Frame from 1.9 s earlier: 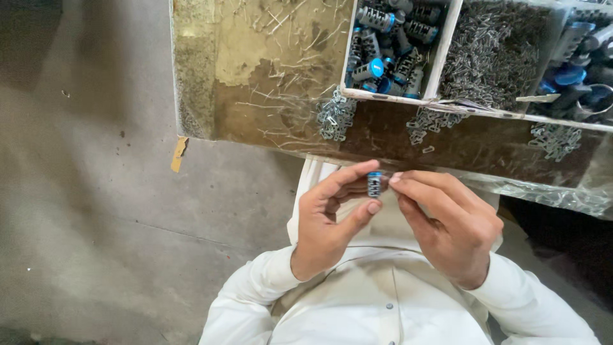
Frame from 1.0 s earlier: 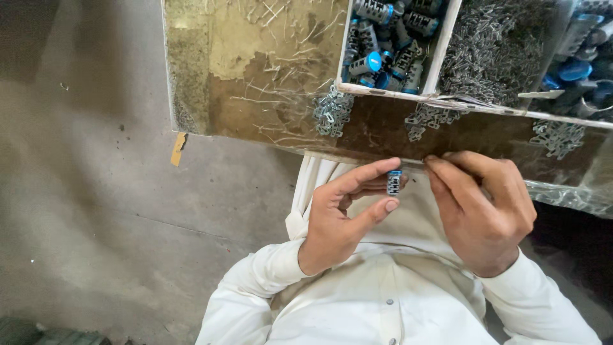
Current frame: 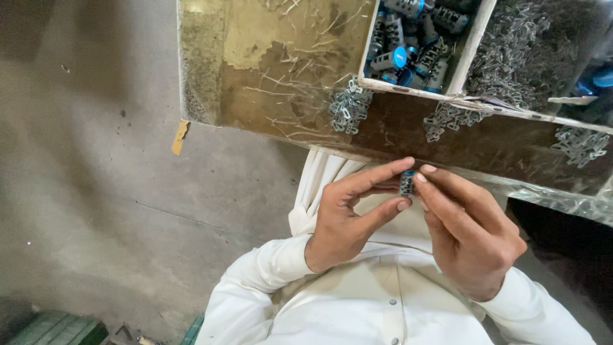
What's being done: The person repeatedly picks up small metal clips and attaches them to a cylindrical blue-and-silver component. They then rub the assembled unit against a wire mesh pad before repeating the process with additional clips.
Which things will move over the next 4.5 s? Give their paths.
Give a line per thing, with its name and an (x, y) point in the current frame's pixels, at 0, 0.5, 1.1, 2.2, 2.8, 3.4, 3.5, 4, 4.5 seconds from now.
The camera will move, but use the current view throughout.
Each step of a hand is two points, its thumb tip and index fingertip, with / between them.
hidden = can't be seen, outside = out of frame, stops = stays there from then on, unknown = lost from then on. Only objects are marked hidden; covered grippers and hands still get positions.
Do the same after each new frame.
blue-capped lock cylinder: (406, 183) (348, 168) (365, 167) (356, 171) (415, 185) (427, 190) (432, 191) (453, 198) (451, 196)
left hand: (403, 206)/(407, 161) (353, 187)/(344, 147) (368, 189)/(363, 146) (363, 191)/(356, 152) (412, 208)/(417, 162) (425, 214)/(428, 170) (430, 216)/(432, 172) (449, 222)/(455, 180) (443, 220)/(454, 177)
right hand: (425, 192)/(422, 174) (393, 154)/(372, 120) (403, 168)/(400, 153) (387, 174)/(387, 162) (429, 196)/(437, 188) (532, 187)/(542, 166) (537, 184)/(549, 160) (484, 202)/(503, 191) (456, 210)/(471, 199)

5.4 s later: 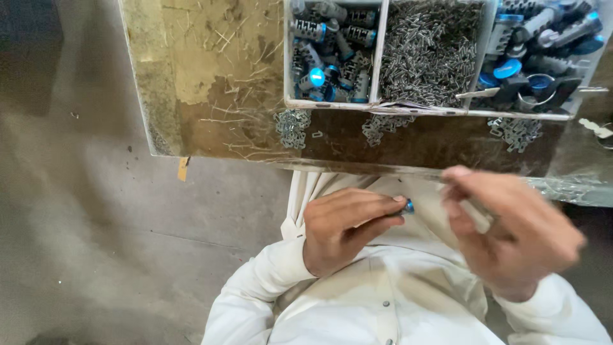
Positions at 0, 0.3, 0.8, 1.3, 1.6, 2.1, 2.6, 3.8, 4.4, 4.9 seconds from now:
blue-capped lock cylinder: (403, 206) (388, 209) (393, 207) (393, 208) (379, 207) hidden hidden hidden hidden hidden
blue-capped lock cylinder: hidden hidden hidden hidden hidden hidden (343, 184) outside (447, 0) (447, 9)
black-headed keys on a ring: (522, 93) (556, 131) (444, 209) (427, 201) (406, 207) hidden hidden hidden hidden hidden
left hand: (395, 222)/(398, 198) (386, 220)/(385, 197) (389, 221)/(394, 200) (387, 218)/(389, 198) (376, 222)/(369, 184) (344, 202)/(348, 175) (345, 211)/(331, 161) (442, 43)/outside (434, 43)/outside (436, 49)/outside
right hand: (441, 189)/(458, 161) (514, 131)/(538, 113) (446, 205)/(451, 181) (417, 208)/(438, 194) (397, 224)/(406, 197) (404, 144)/(438, 104) (366, 181)/(365, 170) (466, 66)/(476, 37) (464, 74)/(477, 50) (467, 69)/(484, 53)

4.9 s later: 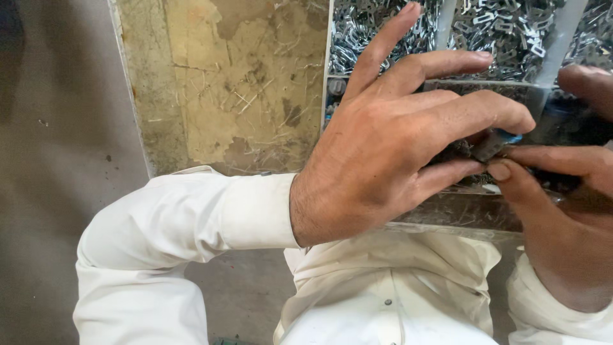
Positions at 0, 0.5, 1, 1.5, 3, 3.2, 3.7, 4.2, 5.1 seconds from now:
blue-capped lock cylinder: (495, 144) (498, 145) (496, 151) (498, 148) (494, 138) (493, 144) (495, 151) (492, 152) (428, 313)
left hand: (475, 168)/(523, 119) (478, 164)/(528, 119) (475, 164)/(529, 125) (475, 172)/(520, 115) (477, 164)/(522, 107) (474, 170)/(518, 113) (480, 179)/(516, 121) (482, 181)/(513, 121) (429, 321)/(445, 300)
right hand: (495, 164)/(515, 157) (494, 163)/(512, 158) (497, 160)/(513, 156) (521, 173)/(524, 160) (488, 172)/(509, 158) (516, 175)/(519, 170) (518, 157)/(520, 163) (519, 164)/(520, 162) (583, 246)/outside

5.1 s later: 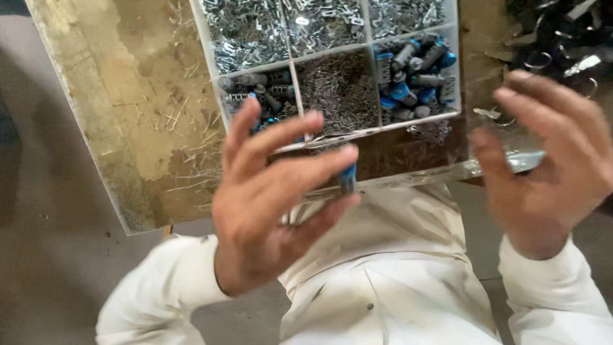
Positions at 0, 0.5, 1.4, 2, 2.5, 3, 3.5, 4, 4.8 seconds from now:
blue-capped lock cylinder: (348, 178) (394, 261) (393, 238) (394, 221) (394, 218) (399, 219) (388, 216) (366, 211) (378, 213)
black-headed keys on a ring: (498, 117) (599, 152) (462, 127) stops
left hand: (356, 195)/(349, 154) (394, 281)/(394, 245) (394, 259)/(393, 222) (396, 240)/(394, 205) (396, 237)/(394, 203) (397, 239)/(398, 203) (386, 236)/(386, 200) (370, 232)/(364, 196) (378, 231)/(376, 195)
right hand: (476, 141)/(496, 113) (559, 161)/(592, 148) (480, 178)/(490, 167) (440, 200)/(442, 187) (444, 192)/(449, 184) (417, 222)/(425, 213) (410, 218)/(405, 205) (408, 184)/(402, 168) (393, 214)/(400, 205)

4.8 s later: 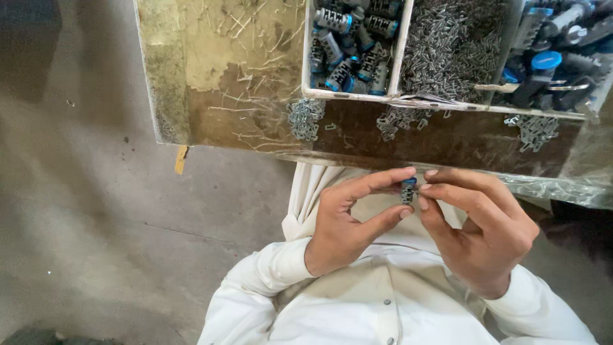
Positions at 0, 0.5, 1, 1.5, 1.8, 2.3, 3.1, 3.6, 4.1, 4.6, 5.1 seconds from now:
blue-capped lock cylinder: (408, 192) (375, 184) (340, 177) (366, 182) (356, 179) (329, 170) (381, 183) (390, 183) (412, 193) (425, 201) (417, 195)
left hand: (405, 213)/(408, 171) (377, 207)/(373, 165) (347, 198)/(337, 158) (366, 202)/(362, 161) (357, 201)/(352, 159) (335, 191)/(323, 153) (381, 204)/(382, 161) (391, 207)/(388, 165) (410, 218)/(413, 176) (419, 224)/(421, 186) (412, 216)/(415, 179)
right hand: (425, 195)/(436, 185) (400, 182)/(387, 159) (372, 178)/(373, 167) (383, 188)/(385, 176) (374, 188)/(363, 171) (360, 166)/(358, 153) (394, 191)/(400, 179) (449, 186)/(446, 172) (492, 177)/(504, 172) (440, 198)/(454, 189) (425, 205)/(436, 196)

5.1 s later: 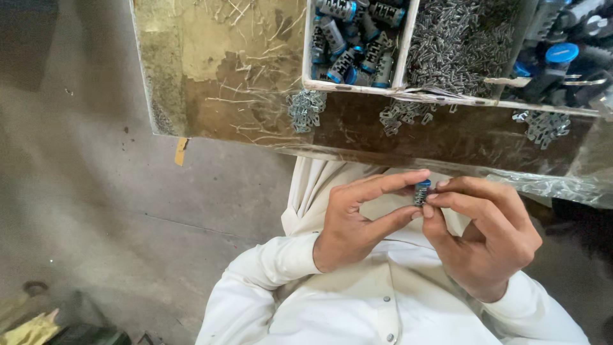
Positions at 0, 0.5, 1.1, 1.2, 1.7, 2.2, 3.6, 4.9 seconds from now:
blue-capped lock cylinder: (421, 193) (399, 183) (406, 180) (412, 181) (419, 183) (423, 182) (403, 188) hidden
black-headed keys on a ring: (551, 85) (551, 85) (551, 85) (551, 85) (551, 85) (551, 85) (454, 210) hidden
left hand: (415, 214)/(420, 176) (400, 206)/(397, 162) (406, 204)/(407, 160) (408, 204)/(412, 160) (412, 206)/(417, 162) (410, 199)/(421, 163) (401, 201)/(409, 179) (336, 17)/outside
right hand: (430, 203)/(441, 194) (436, 163)/(435, 139) (441, 169)/(445, 160) (433, 188)/(439, 177) (431, 194)/(443, 182) (438, 183)/(444, 166) (452, 194)/(467, 184) (426, 197)/(431, 163)

